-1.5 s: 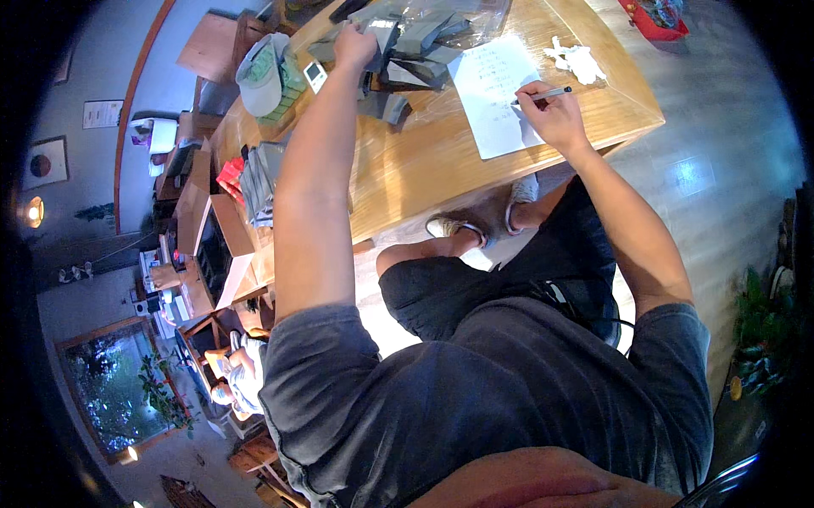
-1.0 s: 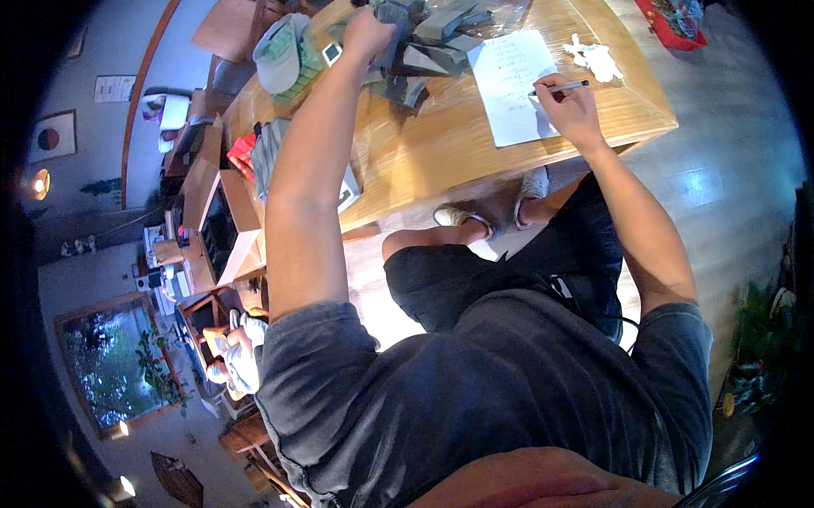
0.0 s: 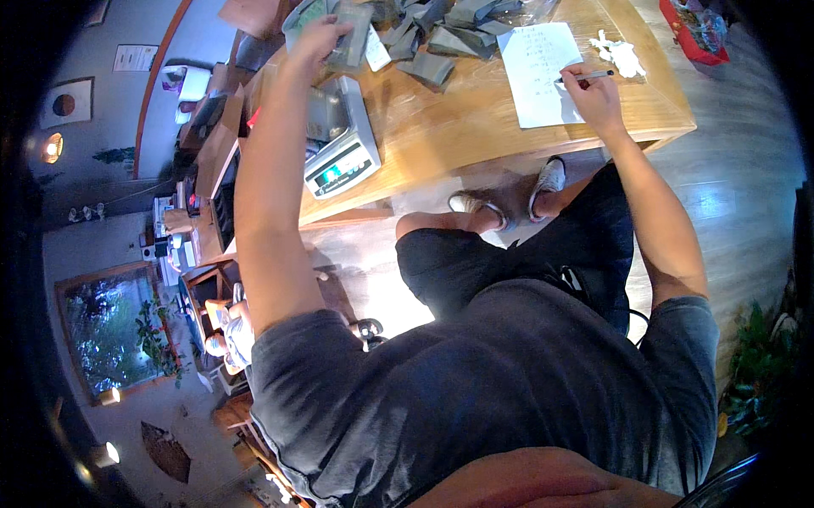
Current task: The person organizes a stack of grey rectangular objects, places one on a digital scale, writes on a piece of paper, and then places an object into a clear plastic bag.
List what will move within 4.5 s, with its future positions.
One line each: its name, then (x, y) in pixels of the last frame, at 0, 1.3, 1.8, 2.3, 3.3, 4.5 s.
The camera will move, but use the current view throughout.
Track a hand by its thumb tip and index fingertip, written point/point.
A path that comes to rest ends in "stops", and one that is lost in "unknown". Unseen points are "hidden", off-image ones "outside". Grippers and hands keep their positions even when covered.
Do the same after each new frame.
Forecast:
grey pouch: (350, 36) (324, 98) stops
left hand: (356, 24)/(351, 21) (331, 82)/(322, 66) (465, 71)/(452, 39) (536, 106)/(511, 71) (539, 109)/(511, 72) (540, 116)/(516, 75)
right hand: (566, 73)/(566, 73) (565, 72)/(565, 71) (571, 73)/(572, 73) (574, 73)/(573, 71) (574, 75)/(574, 72) (565, 88)/(569, 91)

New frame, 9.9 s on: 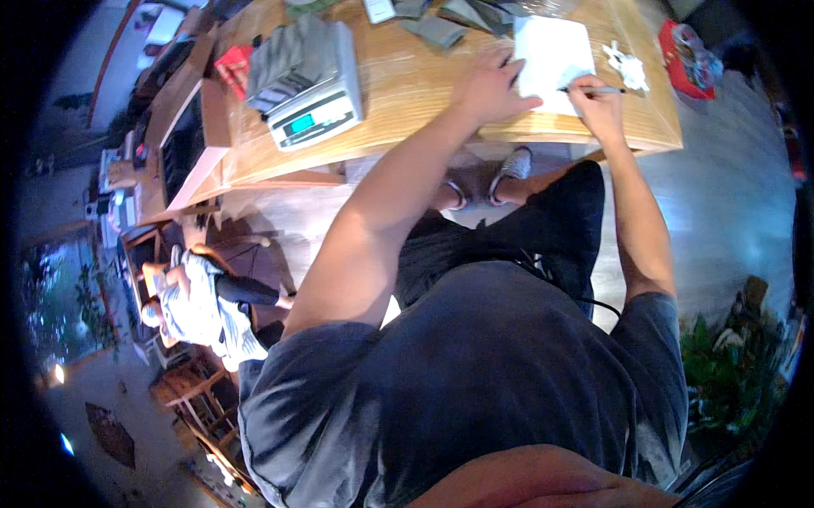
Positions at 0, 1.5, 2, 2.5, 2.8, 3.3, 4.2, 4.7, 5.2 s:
black pen: (593, 89) (599, 89) (607, 86) (588, 92) (587, 83) (582, 85) (579, 71) stops
white sheet of paper with notes: (555, 62) (555, 62) (555, 62) (555, 62) (562, 57) (580, 51) (582, 51) stops
left hand: (539, 105)/(519, 59) (539, 104)/(518, 59) (539, 106)/(519, 59) (536, 107)/(519, 62) (547, 99)/(532, 63) (559, 100)/(552, 80) (387, 444)/(386, 416) (495, 114)/(510, 45) (327, 35)/(266, 31)
right hand: (569, 87)/(571, 86) (572, 86)/(577, 88) (584, 74)/(584, 74) (573, 78)/(572, 66) (579, 79)/(576, 60) (585, 91)/(576, 62) (591, 71)/(597, 49) stops

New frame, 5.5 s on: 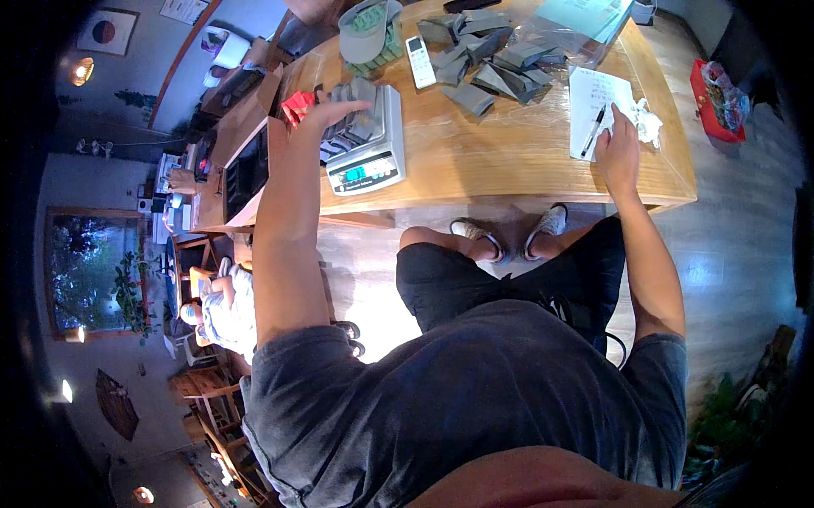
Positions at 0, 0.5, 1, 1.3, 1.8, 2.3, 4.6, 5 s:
stack of grey pouches: (350, 121) (353, 118) (404, 79) (450, 82) (423, 93) (433, 95) stops
grey pouch with gold label: hidden hidden hidden hidden hidden hidden (487, 217) (460, 231)
left hand: (373, 102)/(352, 104) (356, 111)/(323, 102) (421, 72)/(385, 53) (462, 77)/(407, 60) (497, 77)/(464, 42) (528, 65)/(505, 39) (489, 242)/(495, 228) (464, 255)/(472, 246)
right hand: (609, 131)/(616, 105) (608, 131)/(616, 105) (606, 131)/(614, 104) (606, 132)/(615, 106) (605, 132)/(614, 107) (601, 132)/(610, 106) (587, 30)/(594, 46) (585, 22)/(590, 34)

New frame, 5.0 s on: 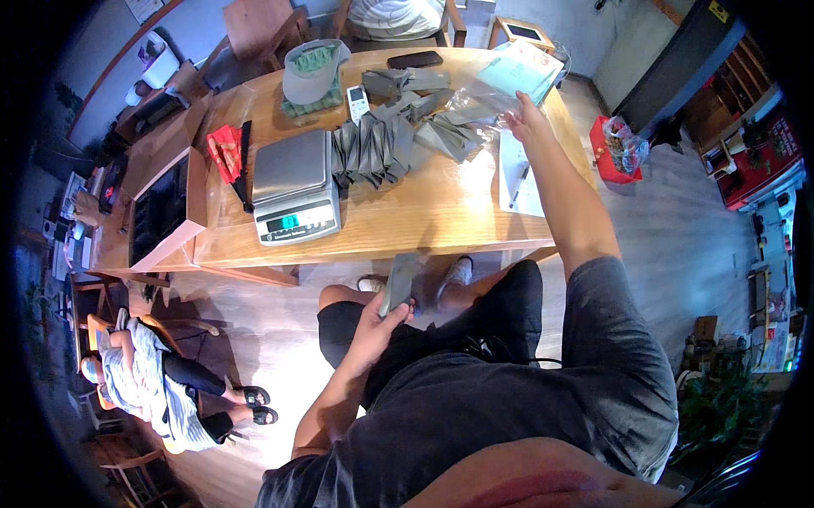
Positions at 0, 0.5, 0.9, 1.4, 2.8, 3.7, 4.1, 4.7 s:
grey pouch with gold label: (399, 283) (389, 293) (388, 349) (374, 368) (639, 380) (610, 381) (592, 384) (588, 393)
clear plastic bag: (496, 99) (536, 197) (487, 332) (472, 389) (481, 344) (470, 356) stops
left hand: (406, 307)/(411, 298) (410, 306)/(412, 288) (430, 378)/(420, 323) (421, 385)/(404, 349) (368, 339)/(387, 313) (363, 345)/(381, 313) (365, 343)/(385, 312) (372, 335)/(390, 309)
right hand: (516, 88)/(516, 99) (513, 273)/(520, 253) (472, 385)/(486, 338) (531, 394)/(563, 317) (665, 411)/(668, 409) (637, 391)/(636, 381) (623, 397)/(619, 390) (626, 402)/(625, 397)

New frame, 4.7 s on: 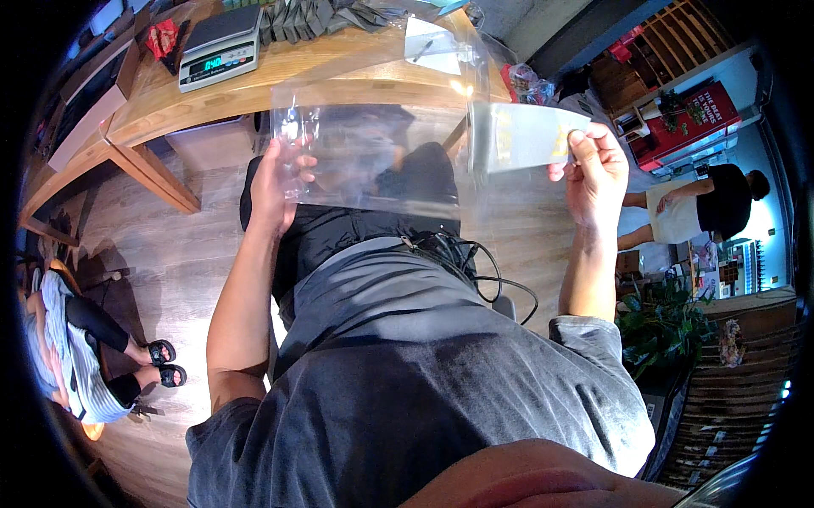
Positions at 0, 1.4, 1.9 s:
grey pouch with gold label: (530, 137) (433, 185) (441, 196)
clear plastic bag: (388, 133) (398, 141) (432, 155)
left hand: (274, 140)/(295, 127) (277, 141)/(291, 123) (306, 148)/(345, 152)
right hand: (579, 133)/(574, 128) (508, 178)/(497, 166) (534, 183)/(524, 174)

